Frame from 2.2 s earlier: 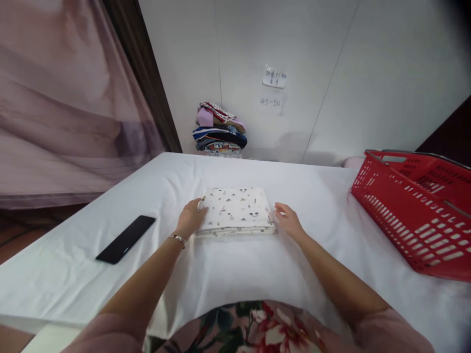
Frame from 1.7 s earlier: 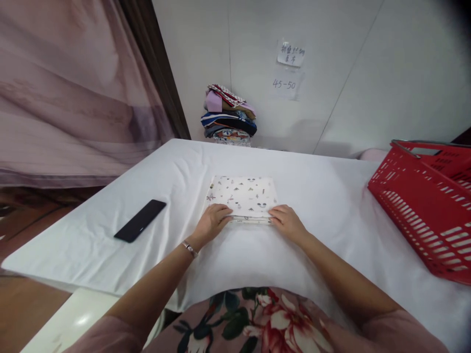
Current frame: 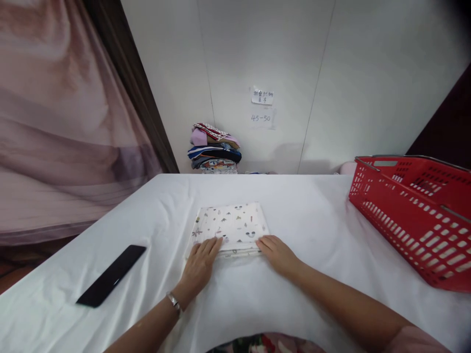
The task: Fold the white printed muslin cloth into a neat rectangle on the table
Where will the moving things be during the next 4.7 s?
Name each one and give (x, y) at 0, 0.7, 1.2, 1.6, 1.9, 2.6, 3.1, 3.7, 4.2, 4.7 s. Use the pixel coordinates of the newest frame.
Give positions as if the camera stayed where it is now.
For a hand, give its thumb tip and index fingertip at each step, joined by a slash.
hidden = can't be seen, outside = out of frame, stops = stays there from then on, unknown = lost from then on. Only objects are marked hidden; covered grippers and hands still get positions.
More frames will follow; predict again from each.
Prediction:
white printed muslin cloth: (230, 228) (233, 233) (235, 225) (244, 269) stops
left hand: (206, 257)/(223, 240) (205, 253)/(221, 236) (199, 232)/(217, 214) (200, 235)/(211, 215) (213, 236)/(216, 231) (217, 236)/(216, 232) (225, 233)/(226, 234) (231, 233)/(229, 231) (231, 237)/(233, 238) (227, 230)/(229, 231)
right hand: (268, 251)/(255, 245) (266, 253)/(252, 244) (273, 229)/(256, 216) (277, 211)/(268, 199) (265, 222)/(264, 215) (266, 219)/(264, 211) (258, 223)/(256, 221) (251, 228)/(247, 225) (252, 228)/(249, 230) (250, 223)/(248, 224)

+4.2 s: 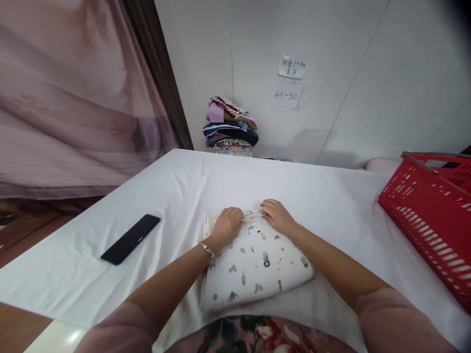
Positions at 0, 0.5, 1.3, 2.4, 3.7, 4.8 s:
white printed muslin cloth: (255, 256) (255, 255) (250, 254) (247, 260) stops
left hand: (241, 221)/(243, 222) (239, 213)/(240, 215) (204, 223)/(205, 225) (207, 228)/(210, 229) (204, 226)/(209, 228) (200, 229)/(203, 231)
right hand: (264, 215)/(261, 217) (262, 210)/(260, 210) (253, 225)/(247, 214) (215, 224)/(215, 226) (212, 221)/(209, 222) (211, 222)/(210, 221)

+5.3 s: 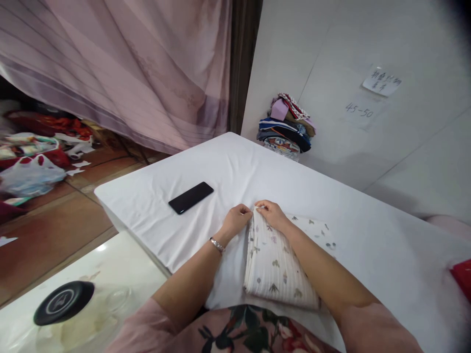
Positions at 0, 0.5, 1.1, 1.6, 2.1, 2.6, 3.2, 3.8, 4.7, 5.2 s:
white printed muslin cloth: (283, 259) (284, 259) (286, 261) (284, 261) (285, 261) (285, 260) (285, 260) (287, 254) (291, 255) (298, 257)
left hand: (251, 214)/(251, 216) (255, 228)/(247, 240) (262, 234)/(253, 245) (253, 238)/(247, 242) (260, 252)/(247, 255) (256, 269)/(244, 272) (263, 263)/(268, 250) (267, 226)/(265, 215) (265, 212)/(265, 206) (269, 214)/(278, 209)
right hand: (258, 209)/(255, 208) (260, 208)/(258, 207) (260, 208)/(258, 206) (258, 209)/(256, 208) (258, 209)/(255, 208) (259, 210)/(255, 209) (259, 211)/(256, 205) (271, 221)/(267, 208) (312, 224)/(318, 212) (334, 226)/(329, 199)

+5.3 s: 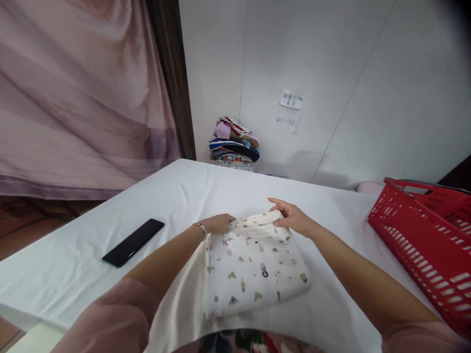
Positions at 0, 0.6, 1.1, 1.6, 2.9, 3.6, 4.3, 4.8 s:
white printed muslin cloth: (255, 262) (252, 260) (255, 179) (248, 222) stops
left hand: (227, 231)/(237, 227) (214, 225)/(222, 225) (223, 196)/(235, 185) (229, 247)/(237, 237) (244, 242)/(244, 241) (243, 243)/(242, 244) (224, 249)/(235, 242) (238, 225)/(234, 213)
right hand: (275, 224)/(268, 199) (283, 218)/(279, 194) (296, 198)/(291, 177) (289, 246)/(276, 230) (279, 241)/(276, 241) (282, 240)/(279, 244) (289, 249)/(277, 240) (262, 218)/(262, 208)

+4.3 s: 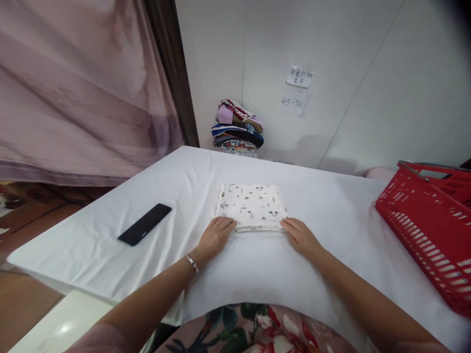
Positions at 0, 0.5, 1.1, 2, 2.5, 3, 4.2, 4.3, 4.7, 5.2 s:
white printed muslin cloth: (252, 207) (252, 208) (252, 208) (252, 208) (252, 208) (267, 226) (272, 234) stops
left hand: (228, 232)/(238, 226) (241, 210)/(237, 199) (239, 197)/(233, 188) (236, 195)/(231, 188) (222, 216)/(211, 208) (234, 225)/(226, 213) (239, 225)/(231, 220) (237, 222)/(233, 221) (236, 227)/(234, 224) (232, 228)/(228, 221)
right hand: (291, 233)/(280, 224) (265, 204)/(265, 194) (264, 206)/(268, 198) (268, 203)/(269, 195) (289, 220)/(288, 216) (302, 248)/(308, 232) (309, 256)/(317, 245) (310, 257)/(318, 246) (310, 258)/(319, 248) (310, 260)/(320, 253)

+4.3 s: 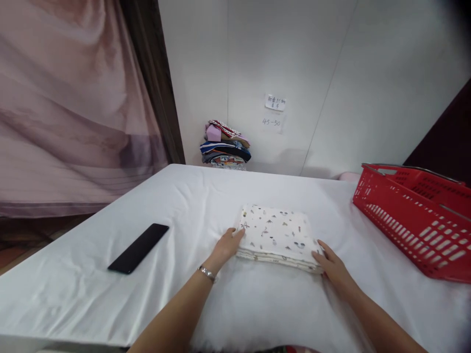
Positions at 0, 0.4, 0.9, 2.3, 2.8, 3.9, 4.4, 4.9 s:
left hand: (243, 229)/(236, 230) (242, 234)/(237, 233) (239, 236)/(232, 230) (245, 243)/(233, 231) (265, 258)/(266, 254) (252, 263)/(268, 255) (242, 261)/(265, 248) (244, 258)/(266, 249)
right hand: (314, 251)/(318, 241) (314, 251)/(319, 243) (315, 254)/(321, 247) (319, 252)/(318, 240) (298, 259)/(291, 255) (313, 269)/(297, 257) (315, 266)/(296, 253) (318, 266)/(298, 251)

